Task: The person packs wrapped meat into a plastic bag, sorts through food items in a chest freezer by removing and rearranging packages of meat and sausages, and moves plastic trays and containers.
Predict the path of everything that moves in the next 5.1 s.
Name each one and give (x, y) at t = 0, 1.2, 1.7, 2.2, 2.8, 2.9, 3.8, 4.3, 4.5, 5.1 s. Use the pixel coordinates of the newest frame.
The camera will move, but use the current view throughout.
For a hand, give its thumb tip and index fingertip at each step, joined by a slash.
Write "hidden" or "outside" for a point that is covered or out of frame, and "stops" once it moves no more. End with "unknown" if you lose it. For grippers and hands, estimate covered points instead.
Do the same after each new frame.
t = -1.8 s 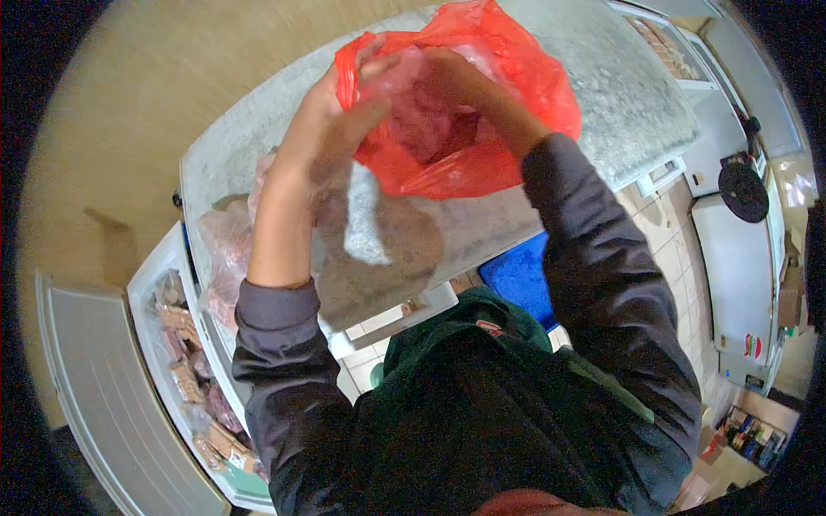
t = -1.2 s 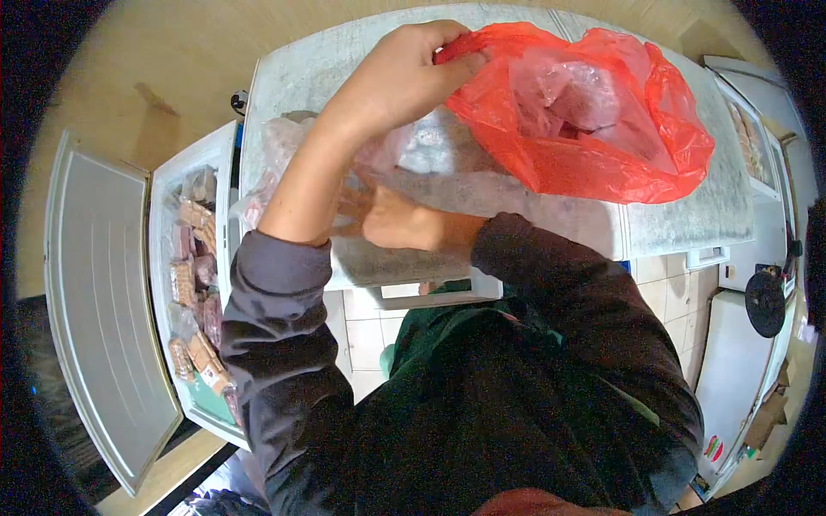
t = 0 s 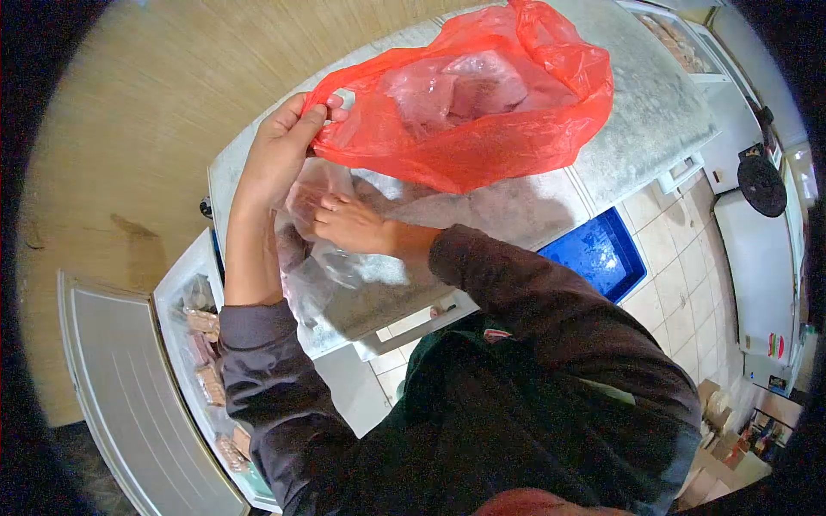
red plastic bag: (465, 103) (489, 116) (493, 106) (515, 94) (515, 94) (515, 94) (515, 94) (515, 94) (449, 109) (506, 107)
wrapped dark meat block: (318, 200) (518, 56) (455, 92) (469, 85) (469, 85) (469, 85) hidden hidden hidden hidden
clear bag of pale meat: (253, 237) (253, 237) (253, 237) (253, 237) (272, 246) (279, 248) (402, 50) (460, 99) (476, 88) (556, 112)
left hand: (320, 104)/(337, 105) (354, 97)/(372, 77) (343, 43)/(362, 35) (275, 186)/(240, 157) (256, 259)/(261, 255) (261, 259)/(268, 254) (412, 83)/(376, 58) (451, 62)/(443, 67) (473, 56)/(449, 49) (574, 91)/(554, 42)
right hand: (329, 236)/(319, 229) outside (465, 97)/(462, 91) (287, 246)/(274, 232) (292, 252)/(271, 223) (304, 255)/(284, 226) (466, 184)/(488, 109) (531, 78)/(530, 34) (570, 63)/(568, 42) (623, 49)/(613, 17)

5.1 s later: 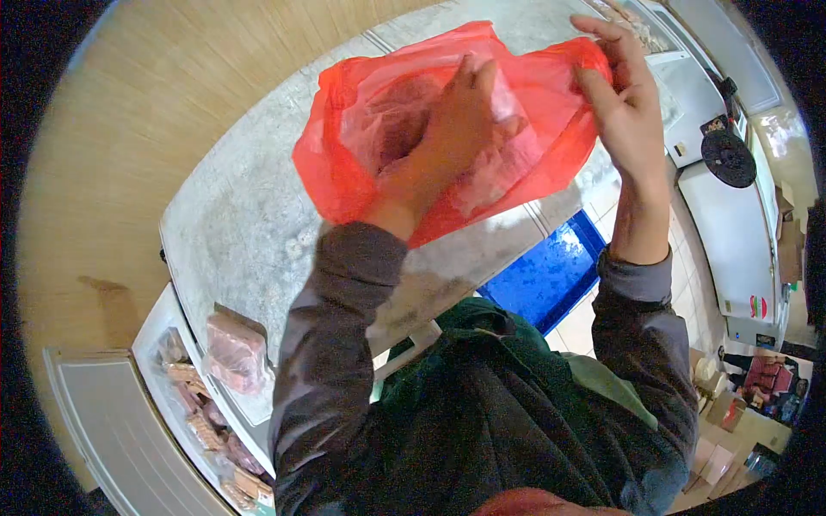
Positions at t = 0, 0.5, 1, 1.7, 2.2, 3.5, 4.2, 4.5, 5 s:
red plastic bag: (445, 129) (445, 140) (427, 147) (427, 147) (427, 147) (433, 142) (432, 142) (432, 141) (409, 129)
clear bag of pale meat: (497, 142) (463, 134) (463, 134) (463, 134) (463, 134) hidden (472, 116) (487, 123) (487, 123)
square wrapped meat pack: (236, 351) (236, 351) (232, 352) (236, 353) (293, 430) (372, 181) (332, 191) stops
left hand: (516, 119)/(491, 61) (326, 271)/(315, 228) (243, 367)/(222, 379) (257, 366)/(272, 365) (201, 433)/(207, 407) (290, 164)/(281, 166) (237, 107)/(259, 104) (245, 107)/(260, 102) (108, 140)/(124, 141)
right hand: (578, 74)/(566, 31) (464, 102)/(455, 32) (336, 194)/(296, 153) (339, 354)/(309, 353) (363, 447)/(288, 431) (434, 225)/(393, 199) (507, 130)/(506, 81) (584, 104)/(593, 59) unknown

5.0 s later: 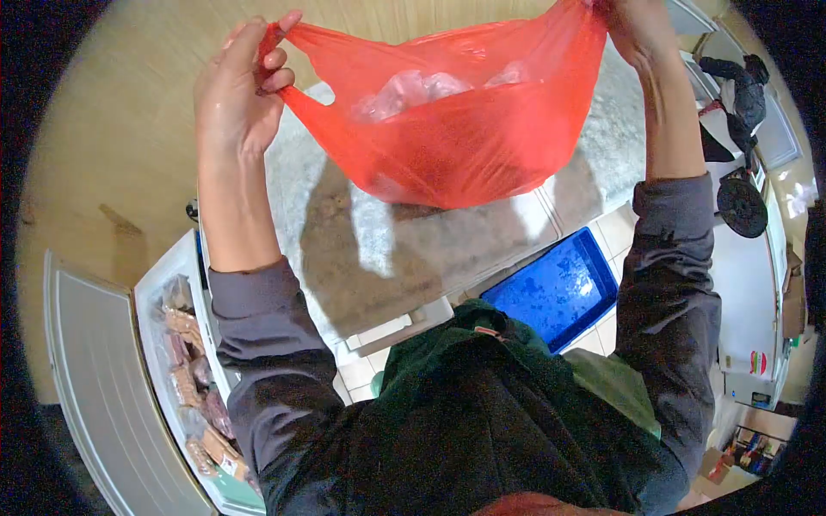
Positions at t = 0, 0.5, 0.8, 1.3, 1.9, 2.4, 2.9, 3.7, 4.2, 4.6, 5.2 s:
red plastic bag: (452, 119) (457, 128) (458, 118) (433, 118) stops
wrapped pink meat slab: hidden hidden (173, 345) (173, 345) (173, 345) (173, 345) (161, 348) (160, 268) (238, 233) stops
left hand: (257, 21)/(264, 30) (333, 64)/(295, 49) (295, 252)/(257, 219) (242, 443)/(236, 439) (230, 466)/(228, 463) (199, 444)/(200, 442) (199, 437)/(200, 435) (182, 422)/(180, 418) (191, 416)/(188, 411) (181, 416)/(179, 412) (188, 419)/(188, 417)
right hand: outside (557, 13)/outside (510, 26)/outside (213, 386)/(189, 380) (172, 379)/(174, 369) (159, 351)/(171, 342) (159, 358)/(164, 342) (147, 246)/(156, 239) (223, 198)/(225, 179) (177, 327)/(171, 323) (196, 372)/(189, 360)

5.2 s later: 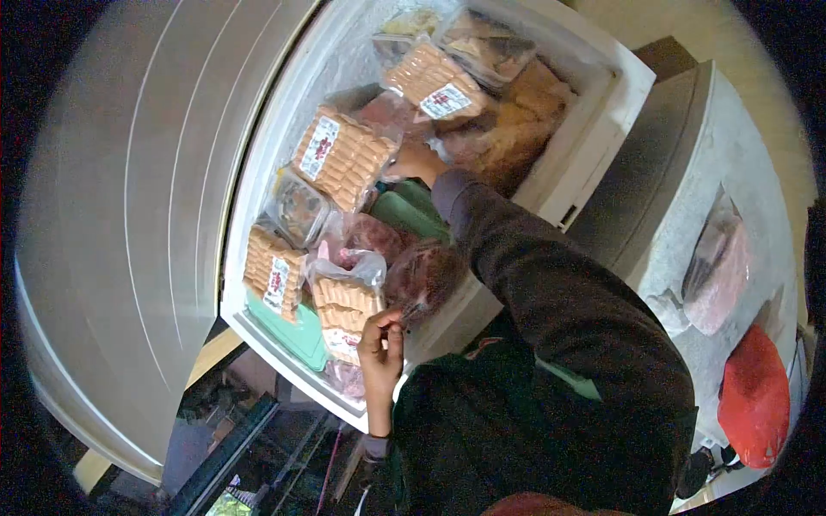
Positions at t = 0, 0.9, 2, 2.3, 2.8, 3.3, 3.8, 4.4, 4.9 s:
clear bag of reddish meat: (398, 165) (411, 156) (701, 359) (708, 335) (707, 352) stops
labelled sausage pack: (342, 156) (342, 156) (342, 156) (342, 156) (403, 136) (385, 131) (329, 209) (335, 363) (351, 361)
left hand: (396, 324)/(396, 315) (387, 347)/(385, 338) (426, 396)/(432, 389) (420, 386)/(426, 380) (402, 352)/(403, 343) (383, 337)/(384, 326) (327, 317)/(329, 287) (316, 395)/(323, 385) (337, 394)/(342, 382)
right hand: (386, 163)/(387, 135) (416, 166)/(420, 145) (706, 394)/(707, 370) (717, 360)/(726, 364) (403, 182)/(405, 164) (393, 149)/(399, 140) (374, 243)/(360, 224) (405, 136)/(410, 136) (416, 119)/(418, 131)

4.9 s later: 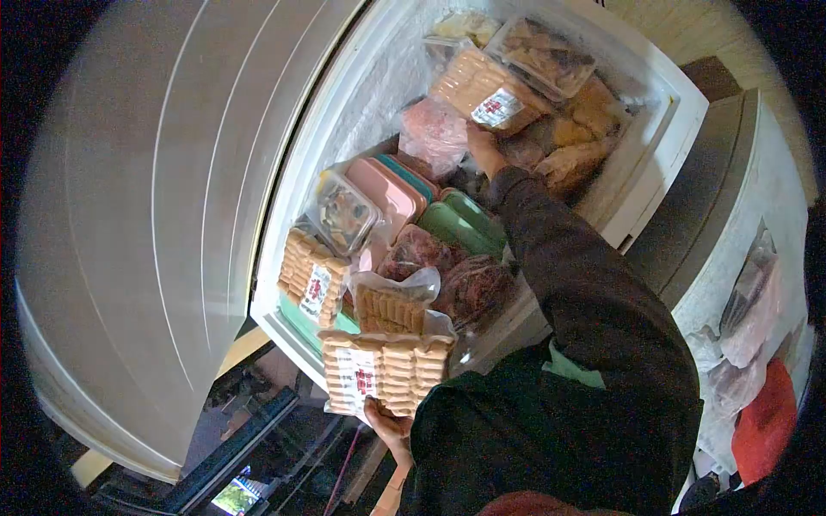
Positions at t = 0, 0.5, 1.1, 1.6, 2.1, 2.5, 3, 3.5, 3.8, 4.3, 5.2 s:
small bag of pink meat: (434, 135) (428, 143) (671, 339) (771, 329) (775, 351) stops
knotted clear bag of meat: hidden hidden (421, 145) (421, 145) (421, 145) (421, 145) (423, 143) (416, 143) (415, 102) (683, 310) (732, 397)
left hand: (369, 409)/(375, 396) (365, 410)/(372, 399) (359, 401)/(368, 378) (363, 401)/(373, 380) (367, 402)/(370, 380) (368, 407)/(379, 414) (366, 403)/(376, 405) (365, 400)/(372, 395) (364, 402)/(369, 390) (365, 403)/(376, 379) (364, 393)/(378, 373)
right hand: (465, 127)/(466, 140) (453, 132)/(450, 141) (715, 363)/(723, 338) (788, 333)/(787, 328) (566, 312)/(581, 281) (413, 173)/(424, 164) (436, 150)/(446, 141) (413, 150)/(416, 135) (368, 132)/(367, 122) (737, 349)/(748, 316) (758, 382)/(770, 373)

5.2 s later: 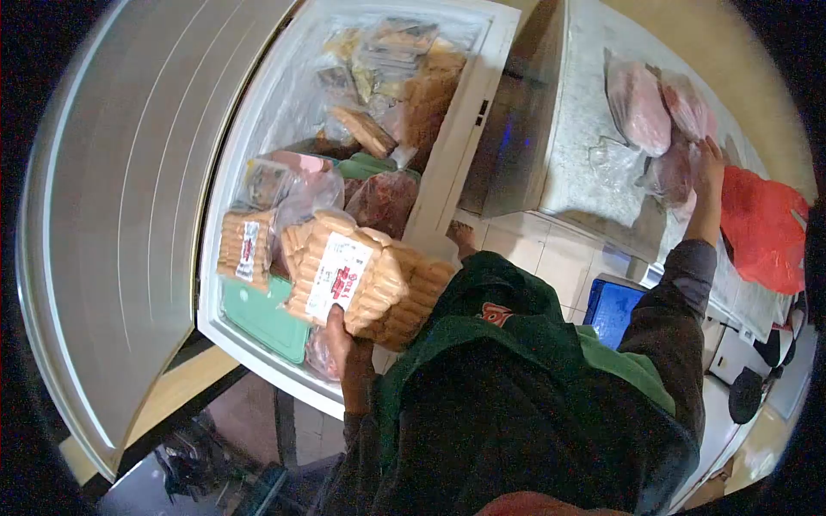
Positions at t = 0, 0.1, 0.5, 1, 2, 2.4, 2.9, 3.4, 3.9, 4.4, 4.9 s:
red plastic bag: (764, 228) (764, 228) (764, 228) (764, 228) (764, 228) (764, 228) (751, 216) (766, 222) stops
clear bag of reddish meat: (669, 178) (669, 178) (669, 178) (669, 178) (669, 178) (669, 178) (669, 178) (669, 178) (669, 178) (671, 164) (657, 162)
labelled sausage pack: (361, 280) (365, 280) (318, 309) (280, 334) hidden hidden hidden hidden hidden hidden hidden
knotted clear bag of meat: (690, 168) (693, 167) (686, 157) (690, 156) (758, 148) hidden (807, 265) (798, 250) (784, 231) stops
left hand: (333, 308)/(343, 291) (333, 304)/(344, 288) (292, 338)/(292, 324) (267, 361)/(274, 344) (403, 215)/(341, 232) (742, 137)/(744, 122) (780, 228)/(781, 209) unknown
right hand: (698, 140)/(703, 133) (698, 146)/(704, 136) (687, 145)/(692, 133) (689, 140)/(690, 127) (774, 162)/(769, 158) unknown

